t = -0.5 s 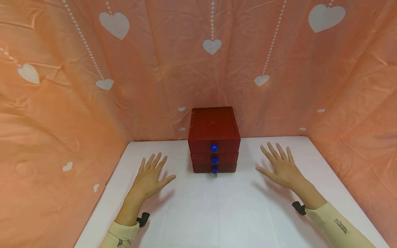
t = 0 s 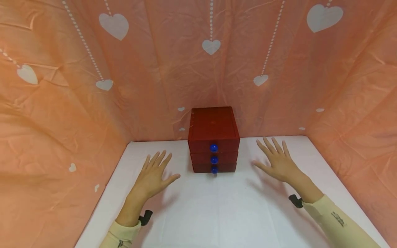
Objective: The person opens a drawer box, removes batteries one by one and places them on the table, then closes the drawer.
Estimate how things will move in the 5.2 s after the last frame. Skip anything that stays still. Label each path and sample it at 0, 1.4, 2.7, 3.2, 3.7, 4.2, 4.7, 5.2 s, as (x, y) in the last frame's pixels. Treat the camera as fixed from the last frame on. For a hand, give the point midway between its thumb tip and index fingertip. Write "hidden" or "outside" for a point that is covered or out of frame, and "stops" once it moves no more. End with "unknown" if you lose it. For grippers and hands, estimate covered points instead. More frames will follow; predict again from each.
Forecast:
left hand: (172, 165) (192, 157) (208, 152) (211, 153) (213, 152) stops
right hand: (253, 152) (240, 134) unknown

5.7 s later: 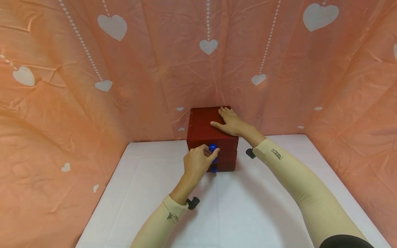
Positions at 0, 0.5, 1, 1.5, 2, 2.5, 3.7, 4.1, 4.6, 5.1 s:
red drawer with blue knob: (213, 145) (213, 147) (213, 149) (213, 151) (213, 152) (214, 154) (215, 158) (215, 159) (215, 160) (215, 162)
left hand: (212, 153) (212, 156) (212, 160) (212, 165) (212, 168) (212, 171) (212, 180) (212, 183) (212, 185) (212, 189)

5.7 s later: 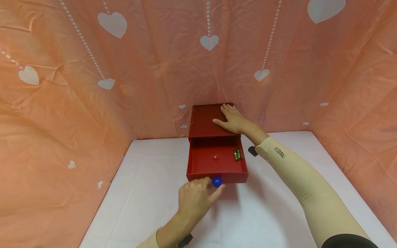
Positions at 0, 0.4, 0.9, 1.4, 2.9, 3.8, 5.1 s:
left hand: (214, 190) (215, 192) (215, 194) (215, 194) (214, 170) (224, 157) (231, 157)

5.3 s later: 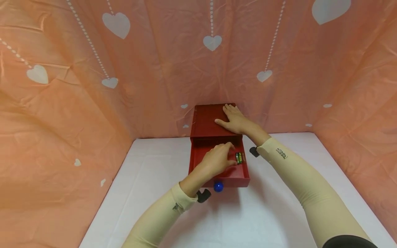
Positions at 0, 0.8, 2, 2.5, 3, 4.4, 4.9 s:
green and black battery: (238, 158) (237, 158) (234, 158) (227, 156) (218, 151) (186, 143) (179, 147)
left hand: (234, 157) (235, 158) (232, 159) (225, 157) (217, 153) (184, 144) (176, 148)

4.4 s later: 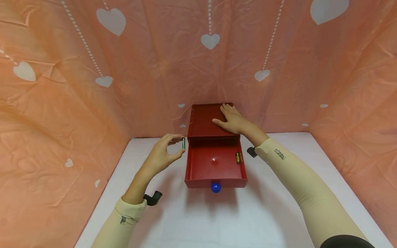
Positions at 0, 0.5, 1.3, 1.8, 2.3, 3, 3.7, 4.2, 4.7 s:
green and black battery: (184, 143) (176, 147) (172, 156) (173, 161) (173, 164) stops
left hand: (182, 144) (174, 149) (169, 156) (169, 162) (170, 165) stops

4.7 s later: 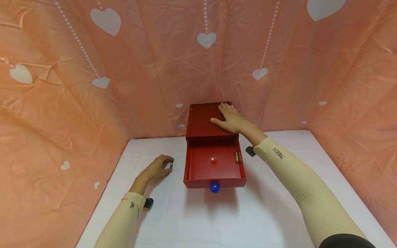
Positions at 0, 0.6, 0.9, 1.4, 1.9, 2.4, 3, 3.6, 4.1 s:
left hand: (170, 165) (169, 164) (170, 159) (170, 149) (177, 143) (190, 143) (208, 150) (221, 154) (228, 156)

